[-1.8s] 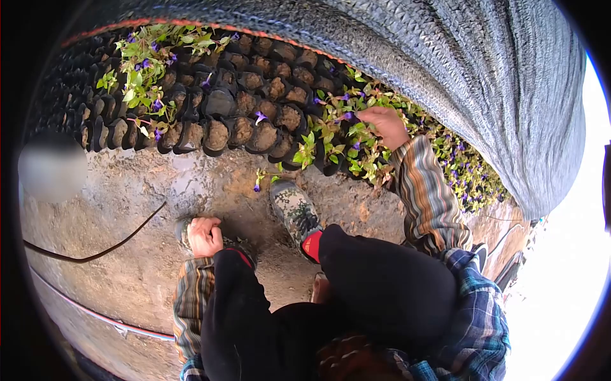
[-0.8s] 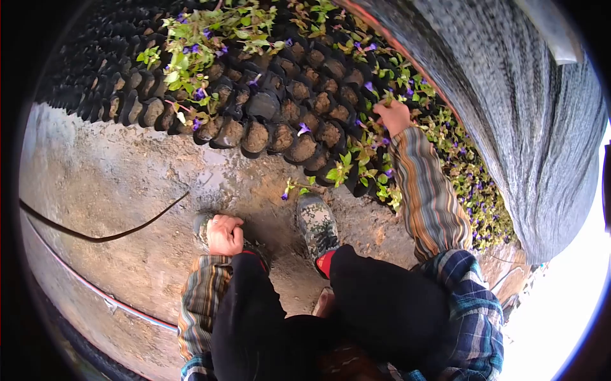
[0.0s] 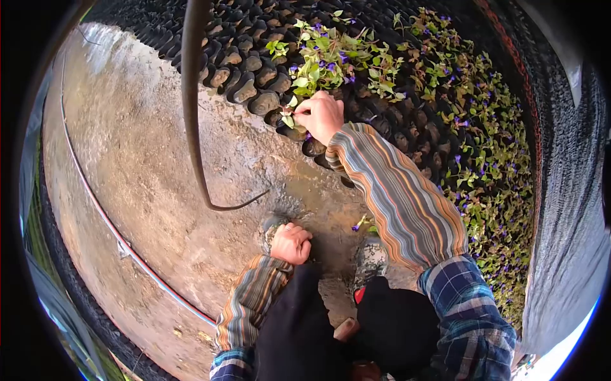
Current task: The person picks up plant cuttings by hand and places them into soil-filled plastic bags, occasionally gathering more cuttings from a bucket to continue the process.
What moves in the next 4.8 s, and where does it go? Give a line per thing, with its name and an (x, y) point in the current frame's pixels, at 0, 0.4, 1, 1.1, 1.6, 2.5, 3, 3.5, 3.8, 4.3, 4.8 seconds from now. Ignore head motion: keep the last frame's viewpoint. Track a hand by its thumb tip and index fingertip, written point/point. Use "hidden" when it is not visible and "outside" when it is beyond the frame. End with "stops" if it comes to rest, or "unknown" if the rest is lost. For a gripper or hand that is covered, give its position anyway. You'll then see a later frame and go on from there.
cutting with two leaves and reddish stem: (288, 116) hidden hidden hidden hidden (383, 198) (374, 196) (347, 187) (352, 191) (352, 199) (389, 193)
left hand: (306, 241)/(308, 239) (307, 240)/(309, 239) (306, 240)/(308, 239) (306, 240)/(308, 239) (306, 241)/(309, 239) (379, 207)/(377, 197) (373, 201)/(375, 202) (351, 192)/(353, 193) (348, 200)/(348, 193) (346, 208)/(346, 195) (369, 207)/(364, 187)
right hand: (295, 118)/(299, 115) (457, 156)/(456, 154) (456, 162)/(458, 160) (456, 161)/(458, 160) (459, 158)/(460, 159) (396, 206)/(400, 202) (397, 212)/(401, 211) (442, 178)/(445, 174) (452, 150)/(455, 149) (446, 153)/(449, 147) (399, 198)/(403, 193)

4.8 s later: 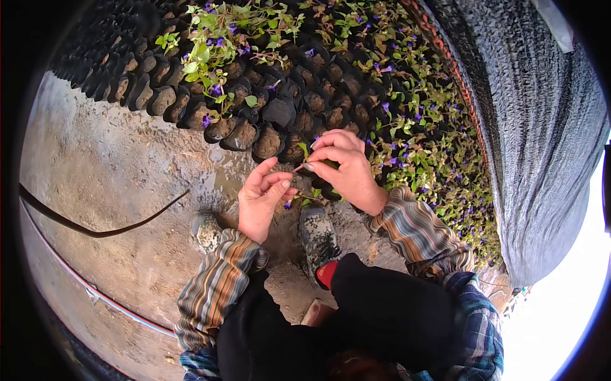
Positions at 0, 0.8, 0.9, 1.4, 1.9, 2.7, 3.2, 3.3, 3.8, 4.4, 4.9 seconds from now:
pink-stemmed cutting: hidden (270, 58) (270, 58) (268, 61) (379, 111) (367, 123) hidden hidden hidden hidden hidden
left hand: (283, 181)/(275, 160) (253, 236)/(253, 231) (253, 237)/(253, 232) (246, 233)/(244, 229) (253, 226)/(250, 225) stops
right hand: (316, 162)/(318, 156) (368, 90)/(371, 86) (346, 81)/(348, 77) (282, 70)/(284, 67) (394, 123)/(384, 117) (384, 124)/(380, 119) (399, 111)/(399, 112) (395, 111)/(395, 112) (397, 106)/(397, 108) (392, 109)/(392, 111) (327, 61)/(330, 58)

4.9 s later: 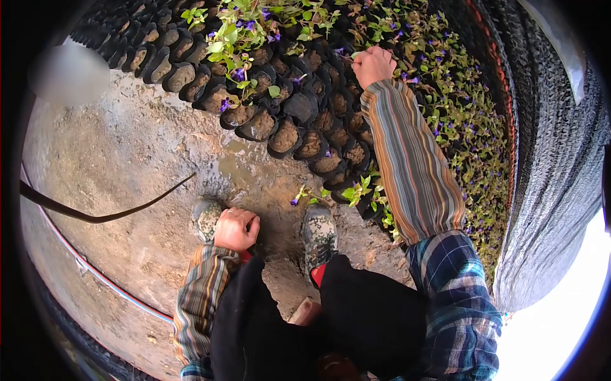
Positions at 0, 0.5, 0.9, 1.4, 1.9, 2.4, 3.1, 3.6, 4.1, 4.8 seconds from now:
small leafy cutting: (353, 56) (421, 123) hidden hidden hidden hidden hidden hidden hidden hidden
cutting with purple flower: (230, 102) (230, 102) (230, 102) (230, 102) (231, 112) (407, 117) hidden hidden hidden hidden
cutting with yellowish leaf: hidden hidden hidden hidden hidden hidden (323, 20) (317, 21) (331, 101) (341, 112)
right hand: (356, 63)/(359, 60) (422, 123)/(423, 123) (412, 121)/(414, 125) (401, 120)/(403, 123) (237, 89)/(243, 90) (416, 102)/(413, 99) (384, 85)/(382, 79) (314, 47)/(310, 32) (347, 121)/(347, 115) (355, 127)/(357, 123)

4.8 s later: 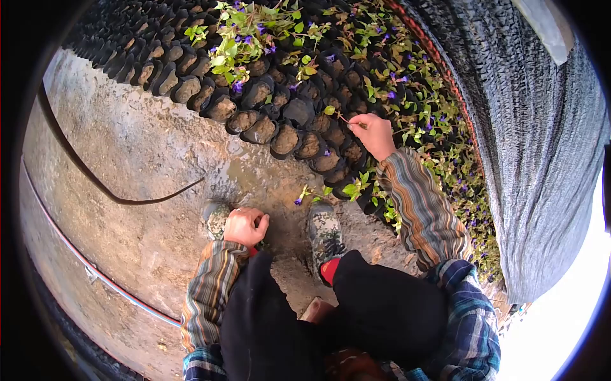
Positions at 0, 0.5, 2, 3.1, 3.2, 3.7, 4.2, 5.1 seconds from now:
cutting with yellowish leaf: (336, 114) (270, 203) hidden hidden hidden hidden hidden hidden
olive-leaved cutting: hidden hidden hidden (382, 101) (395, 118) (381, 122) hidden hidden
long green leafy cutting: hidden hidden hidden (318, 32) (318, 32) (318, 32) (308, 33) (359, 102)
left hand: (267, 217)/(261, 217) (260, 214)/(256, 201) (248, 218)/(240, 208) (249, 218)/(242, 210) (249, 217)/(242, 209) (250, 218)/(242, 211) stops
right hand: (350, 126)/(351, 122) (284, 205)/(284, 205) (385, 112)/(386, 111) (389, 108)/(386, 106) (398, 121)/(395, 119) (380, 128)/(388, 123) (332, 45)/(323, 35) (364, 83)/(362, 82)

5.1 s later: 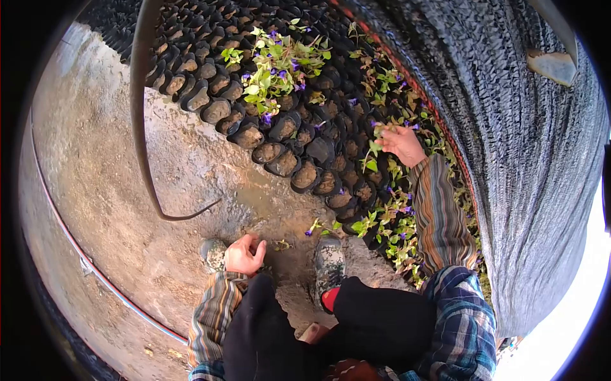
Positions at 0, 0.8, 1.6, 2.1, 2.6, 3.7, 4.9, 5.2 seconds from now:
broad-leaved green cutting: hidden hidden hidden hidden hidden hidden (283, 121) (381, 177)
right hand: (382, 130)/(380, 128) (371, 124)/(378, 118) (374, 132)/(376, 130) (365, 131)/(370, 128) (356, 131)/(366, 122) (392, 158)/(395, 157) (293, 106)/(292, 107) (384, 163)/(380, 167)

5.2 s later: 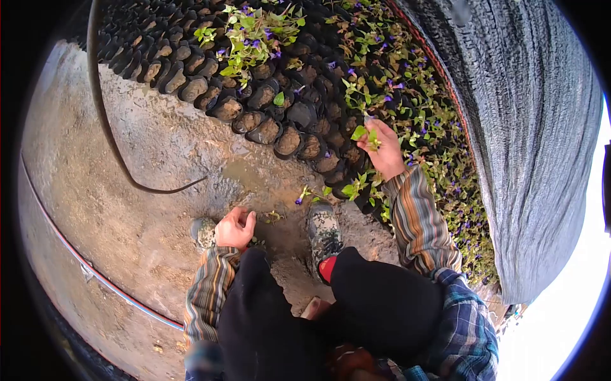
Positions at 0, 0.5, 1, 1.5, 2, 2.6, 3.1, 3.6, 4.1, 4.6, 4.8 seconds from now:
bunch of purple-flowered cuttings: (252, 41) (252, 41) (252, 41) (251, 40) (273, 89) stops
cutting with purple flower: hidden hidden hidden hidden hidden (303, 89) (370, 127) (358, 119) hidden hidden hidden
small pale-leaved cutting: hidden hidden hidden hidden hidden hidden hidden hidden hidden (275, 105) (287, 121)
left hand: (252, 214)/(245, 212) (252, 214)/(245, 212) (253, 214)/(245, 213) (250, 216)/(244, 214) (243, 229)/(238, 222) (236, 227)/(236, 226) stops
right hand: (368, 120)/(364, 125) (376, 138)/(374, 131) (342, 122)/(341, 109) (262, 65)/(260, 59) (333, 109)/(333, 108) (299, 107)/(301, 107) (361, 133)/(359, 132) (355, 123)/(361, 120) (326, 123)/(329, 113) (285, 112)/(291, 110) (290, 124)/(294, 123)

